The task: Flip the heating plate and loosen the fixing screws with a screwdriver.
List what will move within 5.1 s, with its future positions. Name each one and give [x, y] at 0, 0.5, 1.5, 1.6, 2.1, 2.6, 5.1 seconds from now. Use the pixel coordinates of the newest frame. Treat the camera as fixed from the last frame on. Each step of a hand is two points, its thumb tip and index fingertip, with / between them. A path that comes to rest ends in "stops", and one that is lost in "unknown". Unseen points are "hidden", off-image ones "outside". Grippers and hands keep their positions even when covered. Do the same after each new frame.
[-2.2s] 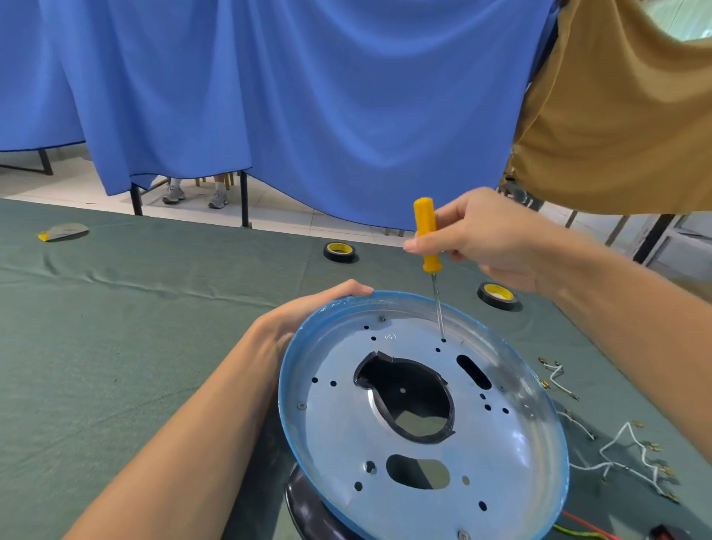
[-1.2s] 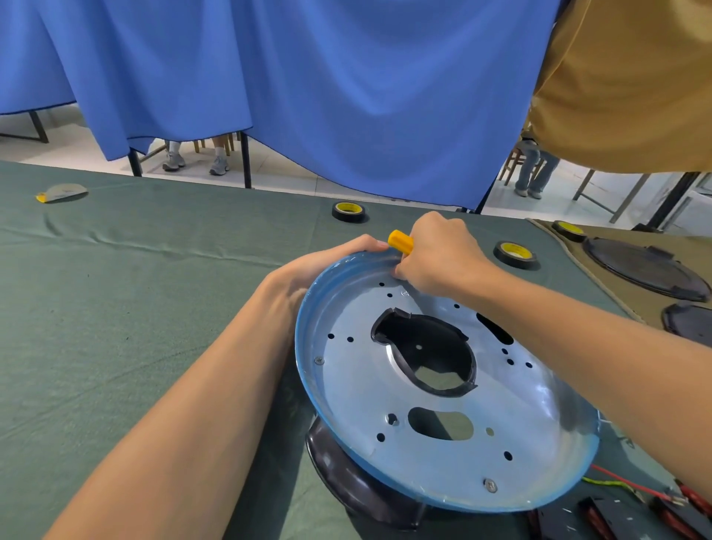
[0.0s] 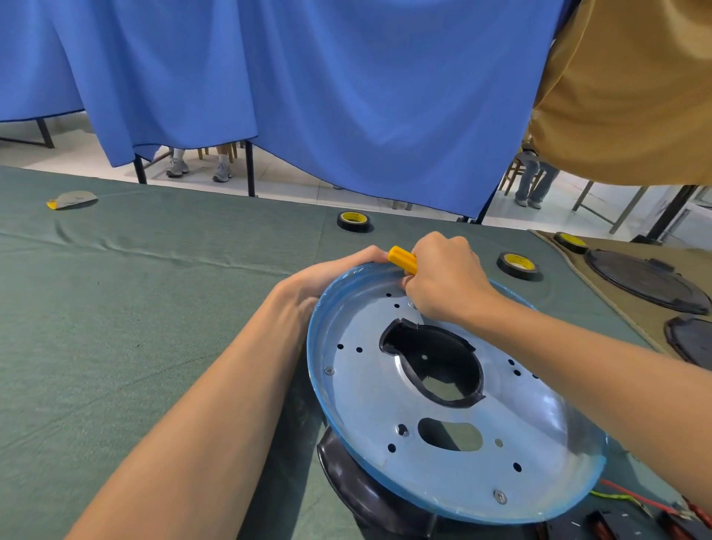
round blue heating plate with black base: [456, 392] [454, 388] [453, 391] [452, 390] [452, 390] [454, 391] [438, 389]
yellow-handled screwdriver: [414, 266] [421, 293] [415, 271] [410, 274] [415, 271] [415, 276] [440, 220]
right hand: [408, 275]/[418, 278] [425, 280]/[411, 289] [401, 278]/[408, 274] [406, 282]/[400, 278] [413, 280]/[404, 282] [406, 281]/[403, 279] [428, 194]/[442, 233]

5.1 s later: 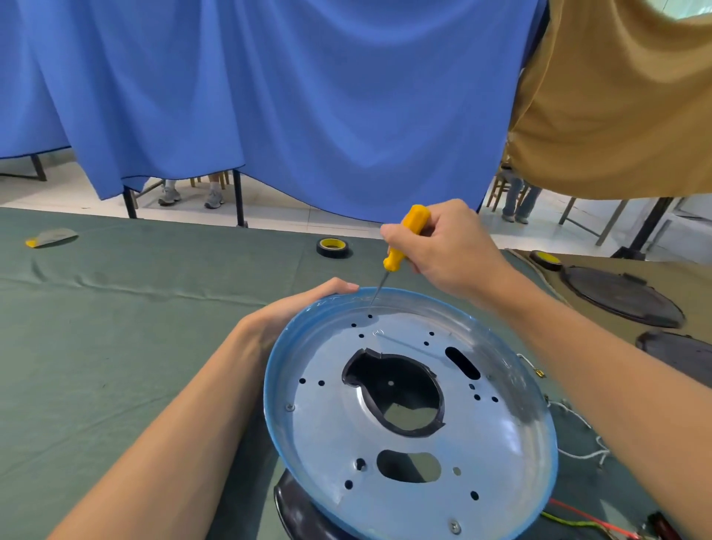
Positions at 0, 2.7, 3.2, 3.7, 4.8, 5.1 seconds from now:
round blue heating plate with black base: [409, 416] hidden hidden [365, 349] [377, 342] [371, 336]
yellow-handled screwdriver: [398, 251] [489, 303] [499, 293] [488, 317] [485, 308] [480, 323]
right hand: [386, 226]/[400, 263] [481, 312]/[501, 324] [478, 301]/[500, 317] [444, 329]/[479, 343] [481, 330]/[488, 322] [469, 352]/[477, 340]

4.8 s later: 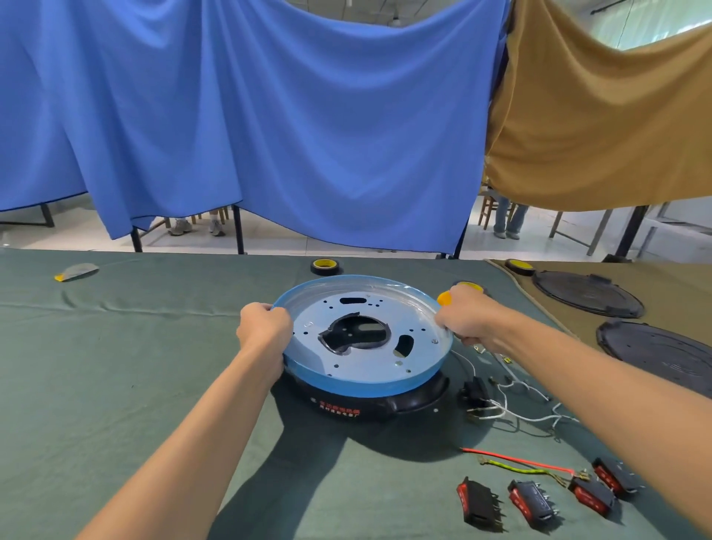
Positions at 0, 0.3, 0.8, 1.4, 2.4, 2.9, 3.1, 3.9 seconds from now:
yellow-handled screwdriver: [451, 304] [446, 316] [447, 310] [452, 262] [445, 270] [439, 268] [438, 271] [431, 274]
long metal screw: [422, 375] [422, 375] [422, 375] [422, 375] [422, 375] [422, 294] [424, 298] [429, 302]
left hand: [271, 324]/[283, 322] [283, 306]/[285, 311] [391, 334]/[382, 327] [427, 345]/[430, 327] [429, 348]/[431, 326] [428, 347]/[431, 326] [427, 349]/[432, 329] [426, 351]/[427, 332]
right hand: [450, 324]/[453, 315] [440, 342]/[445, 330] [433, 325]/[427, 321] [457, 235]/[455, 232] [446, 243]/[444, 243] [430, 239]/[438, 253] [424, 247]/[455, 251] [400, 258]/[445, 271]

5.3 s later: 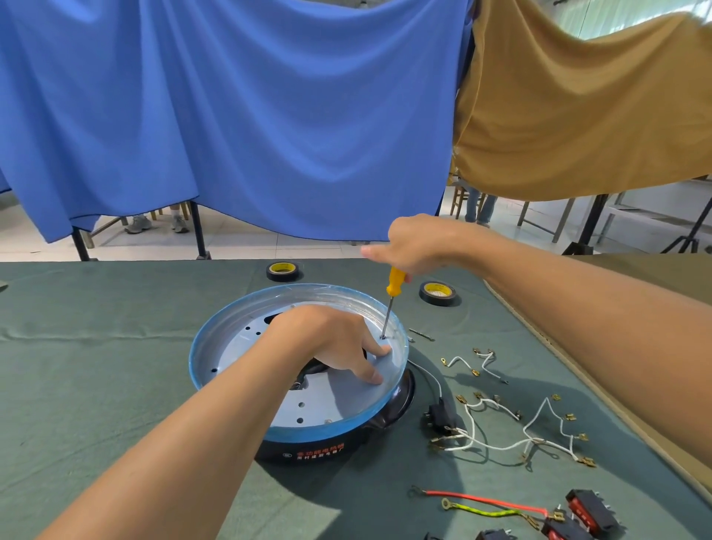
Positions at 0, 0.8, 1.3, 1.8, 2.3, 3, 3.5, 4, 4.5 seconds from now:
left hand: [387, 371]/[392, 345] [386, 370]/[391, 346] [385, 369]/[391, 344] [372, 332]/[368, 321] [379, 337]/[380, 328] [379, 335]/[380, 335] stops
right hand: [360, 251]/[409, 269] [366, 256]/[405, 266] [379, 262]/[393, 270] [375, 260]/[401, 269] [375, 266]/[399, 273] [379, 261]/[413, 271] [384, 280]/[389, 279] [372, 268]/[406, 273] [388, 270]/[397, 274]

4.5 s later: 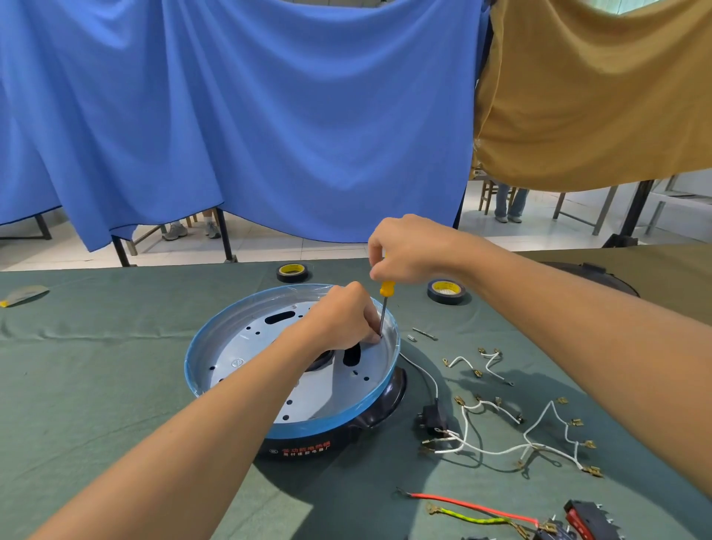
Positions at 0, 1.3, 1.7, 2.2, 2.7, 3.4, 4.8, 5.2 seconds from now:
yellow-handled screwdriver: [387, 287] [431, 201] [457, 265] [460, 274] [474, 316] [406, 256] [378, 292] [372, 283]
long metal screw: [380, 335] [377, 312] [402, 295] [443, 303] [459, 323] [470, 327] stops
left hand: [375, 334]/[381, 333] [374, 294]/[366, 301] [394, 280]/[387, 292] [426, 273]/[420, 282] [399, 295]/[391, 300] [404, 371]/[345, 327] [395, 376]/[341, 330] [392, 369]/[335, 340]
right hand: [380, 269]/[390, 272] [431, 177]/[437, 176] [414, 274]/[410, 275] [433, 294]/[418, 289] [461, 329]/[464, 325] [386, 223]/[399, 242] [357, 275]/[383, 284] [358, 269]/[377, 273]

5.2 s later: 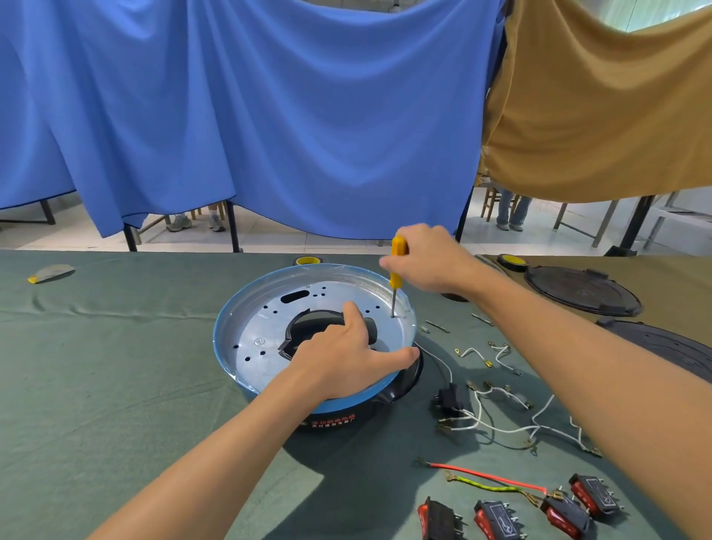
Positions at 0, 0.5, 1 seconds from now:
round blue heating plate with black base: [315, 342] [277, 334] [282, 336]
yellow-handled screwdriver: [396, 274] [442, 245] [407, 329]
left hand: [415, 351]/[359, 325] [378, 329]/[320, 306] [379, 335]/[320, 300]
right hand: [383, 260]/[401, 264] [413, 238]/[425, 246] [402, 344]/[398, 343]

